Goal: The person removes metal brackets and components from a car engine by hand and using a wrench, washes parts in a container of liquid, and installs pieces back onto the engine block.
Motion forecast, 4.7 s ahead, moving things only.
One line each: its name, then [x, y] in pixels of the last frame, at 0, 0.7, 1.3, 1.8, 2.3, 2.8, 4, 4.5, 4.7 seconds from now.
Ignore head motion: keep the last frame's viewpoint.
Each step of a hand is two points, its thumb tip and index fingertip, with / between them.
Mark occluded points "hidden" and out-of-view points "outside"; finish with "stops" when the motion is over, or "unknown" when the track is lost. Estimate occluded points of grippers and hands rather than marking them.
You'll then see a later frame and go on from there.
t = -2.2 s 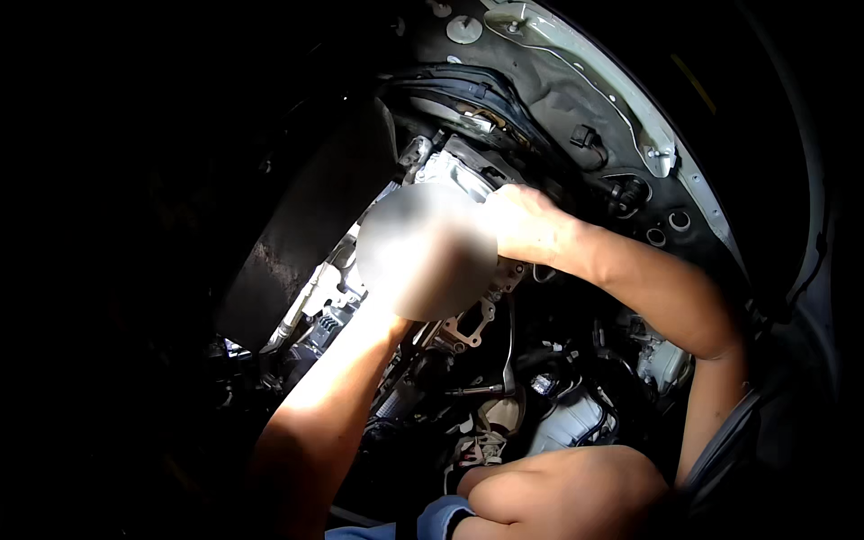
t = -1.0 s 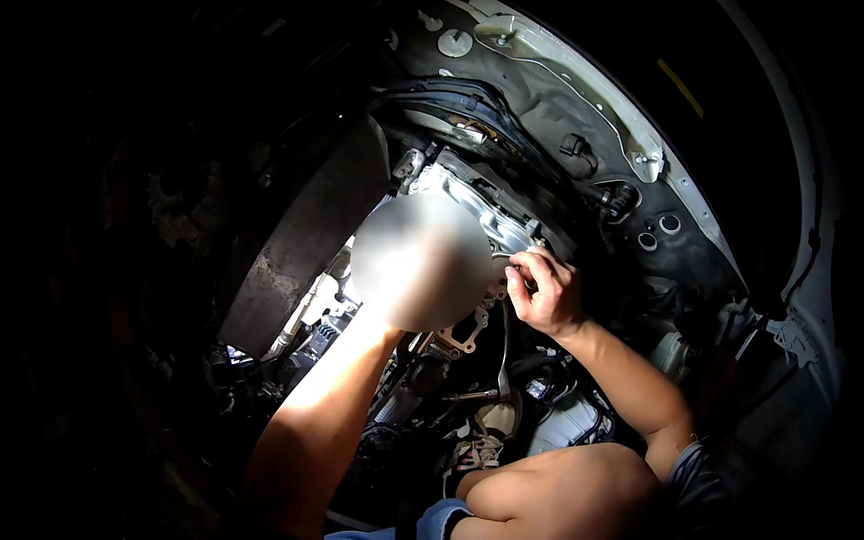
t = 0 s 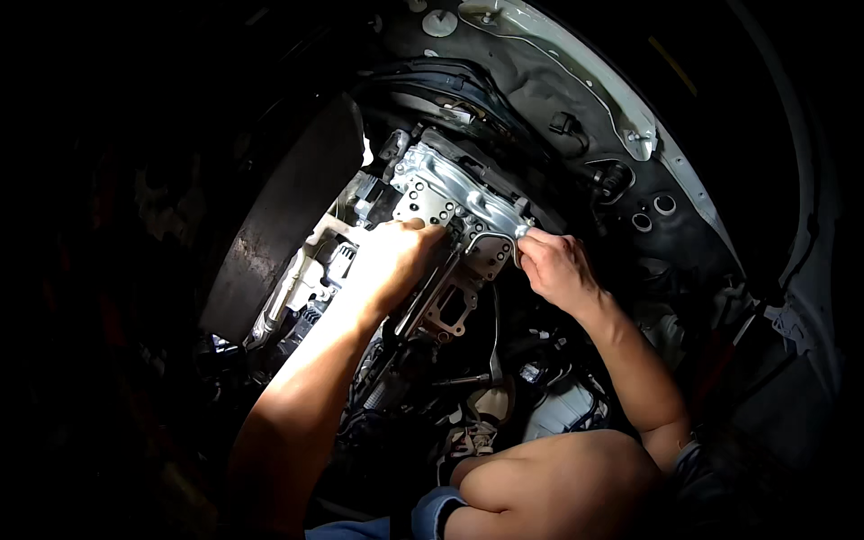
chrome socket extension bar: [462, 381] [457, 381] [451, 461] [344, 525] [304, 488] [400, 360] hidden hidden hidden
metal ratchet wrench: [495, 343] [501, 320] [458, 448] hidden hidden hidden hidden hidden hidden
left hand: [426, 243]/[438, 233] [437, 360]/[447, 369] [465, 478]/[451, 466] [341, 532]/[334, 526] [308, 500]/[322, 509] [400, 359]/[408, 362] [437, 219]/[440, 205] [430, 227]/[431, 205] [432, 230]/[433, 210]
right hand: [525, 253]/[527, 252] [490, 387]/[494, 368] [445, 440]/[417, 412] [341, 465]/[305, 459] [341, 411]/[325, 401] [403, 353]/[414, 347] [454, 238]/[441, 229] [456, 231]/[441, 213] [445, 231]/[426, 215]

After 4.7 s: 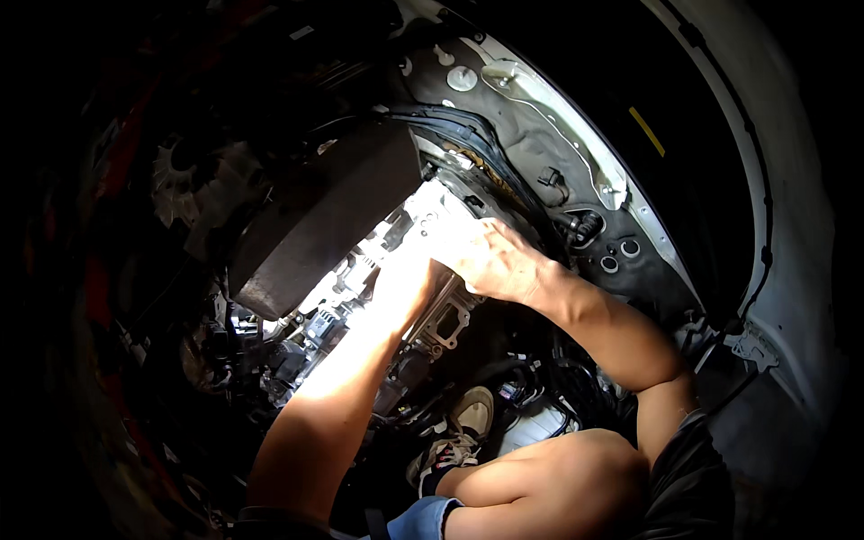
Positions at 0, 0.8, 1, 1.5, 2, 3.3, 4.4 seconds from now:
chrome socket extension bar: hidden [474, 221] [473, 229] [466, 237] hidden hidden hidden
left hand: [438, 254]/[439, 238] [444, 253]/[433, 239] [419, 229]/[425, 238] [464, 248]/[455, 241] [464, 244]/[457, 231] stops
right hand: [453, 255]/[437, 240] [482, 210]/[487, 214] [474, 216]/[482, 218] [469, 231]/[470, 217] [467, 243]/[459, 225] [478, 232]/[469, 213] [485, 235]/[463, 216]

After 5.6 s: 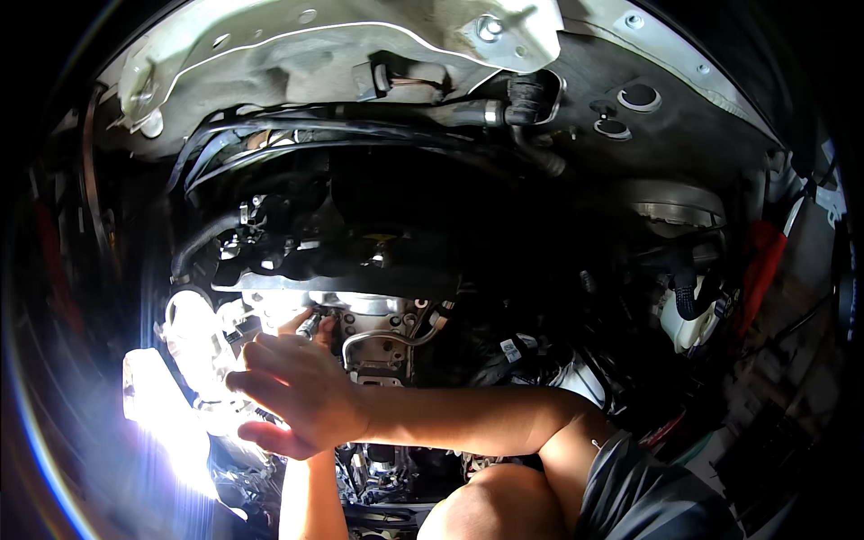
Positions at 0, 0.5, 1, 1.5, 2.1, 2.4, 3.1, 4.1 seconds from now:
chrome socket extension bar: [309, 328] [322, 322] [335, 316] [296, 345] [292, 391] [307, 356] [316, 338] hidden
left hand: [313, 323]/[309, 316] [320, 323]/[317, 314] [338, 296]/[324, 283] [336, 304]/[318, 295] [339, 338]/[317, 327] [277, 358]/[295, 361] [356, 318]/[349, 298] [345, 301]/[348, 300]
right hand: [239, 448]/[233, 377] [274, 379]/[269, 362] [314, 328]/[337, 304] [302, 355]/[306, 334] [295, 390]/[296, 380] [297, 349]/[311, 335] [328, 340]/[319, 333] [333, 350]/[320, 350]

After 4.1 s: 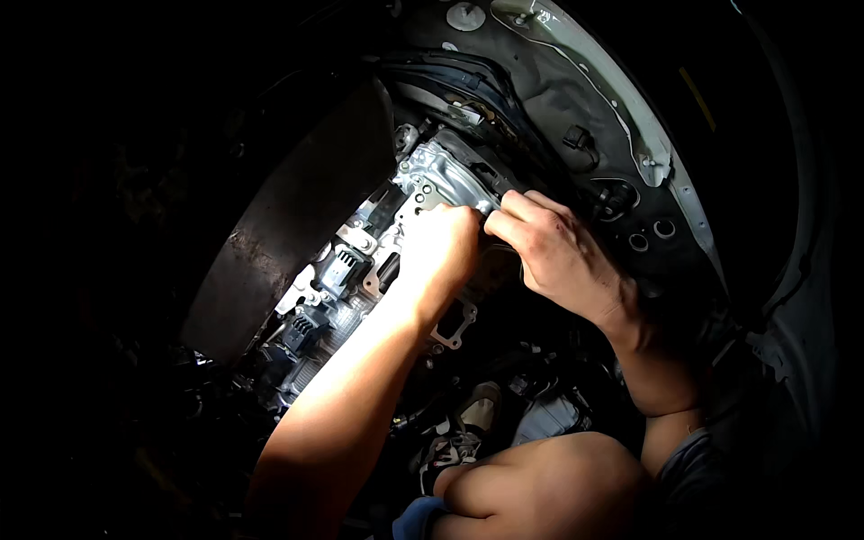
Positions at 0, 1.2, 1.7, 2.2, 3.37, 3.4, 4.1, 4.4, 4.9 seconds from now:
chrome socket extension bar: hidden [492, 222] hidden hidden [548, 264] [548, 264] [547, 270] [539, 268] [546, 273]
left hand: [464, 234]/[461, 237] [464, 229]/[463, 222] [462, 229]/[459, 219] [450, 231]/[450, 221] [477, 234]/[470, 221] [476, 234]/[469, 222] [474, 236]/[470, 224] [470, 237]/[474, 226] [476, 239]/[481, 223]
right hand: [515, 234]/[506, 228] [495, 229]/[508, 221] [503, 241]/[491, 223] [478, 236]/[485, 217] [550, 256]/[558, 261] [546, 258]/[554, 263] [538, 263]/[549, 268] [541, 270]/[547, 265] [553, 280]/[565, 282]

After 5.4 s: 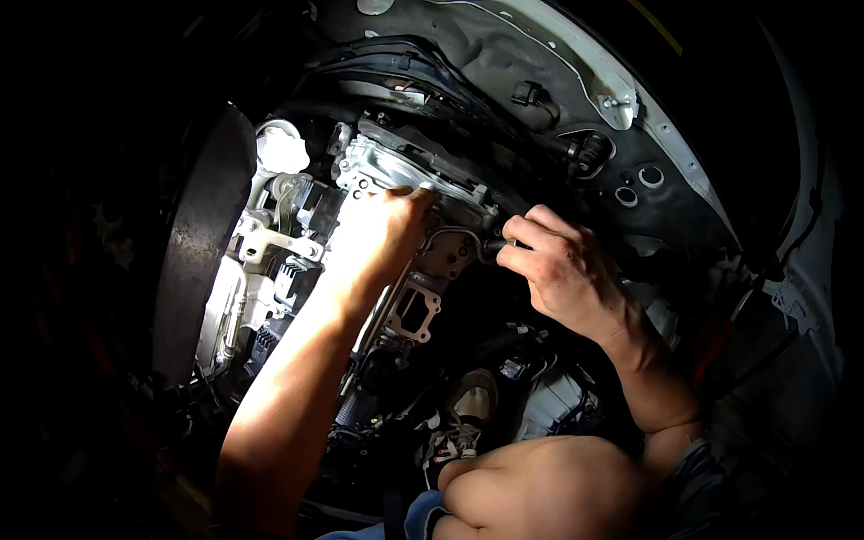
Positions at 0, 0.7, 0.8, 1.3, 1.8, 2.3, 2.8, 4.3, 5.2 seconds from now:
left hand: [428, 217]/[420, 207] [409, 203]/[413, 224] [415, 239]/[432, 261] [433, 263]/[469, 298] [473, 266]/[485, 265] [475, 269]/[473, 254] [479, 265]/[470, 240] [479, 263]/[476, 239] [494, 264]/[474, 241]
right hand: [523, 253]/[522, 255] [512, 251]/[512, 249] [519, 248]/[511, 246] [509, 258]/[523, 243] [508, 259]/[513, 252] [500, 255]/[514, 243] [506, 253]/[519, 249] [520, 252]/[518, 252] [503, 252]/[520, 244]

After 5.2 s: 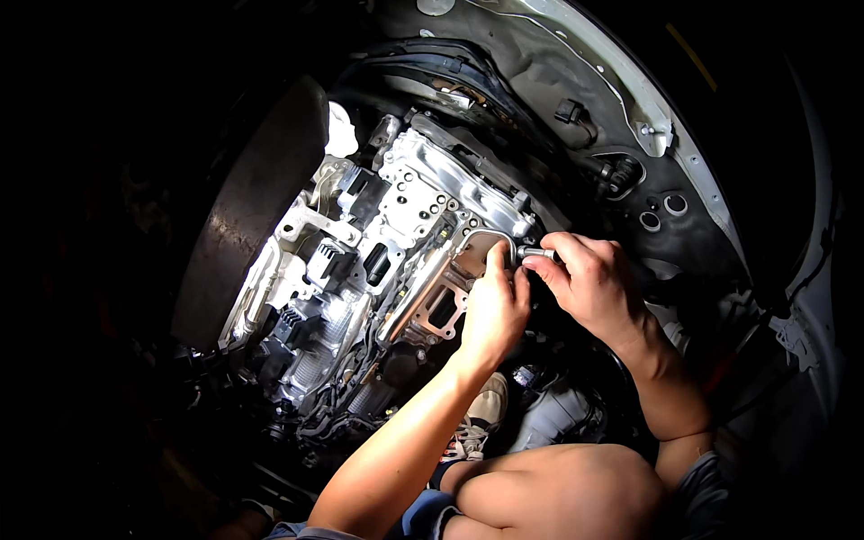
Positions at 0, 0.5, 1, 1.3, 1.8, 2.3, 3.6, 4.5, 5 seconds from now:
left hand: [522, 270]/[504, 247] [523, 259]/[499, 251] [517, 259]/[494, 250] [518, 262]/[497, 253] [520, 264]/[505, 255] [522, 259]/[505, 252] [525, 264]/[512, 253] [516, 264]/[525, 263] [515, 261]/[519, 250]
right hand: [536, 258]/[552, 253] [541, 262]/[533, 244] [544, 257]/[548, 252] [540, 260]/[540, 254] [543, 263]/[552, 260] [544, 263]/[539, 259] [550, 251]/[550, 236] [554, 270]/[556, 262] [516, 326]/[516, 307]

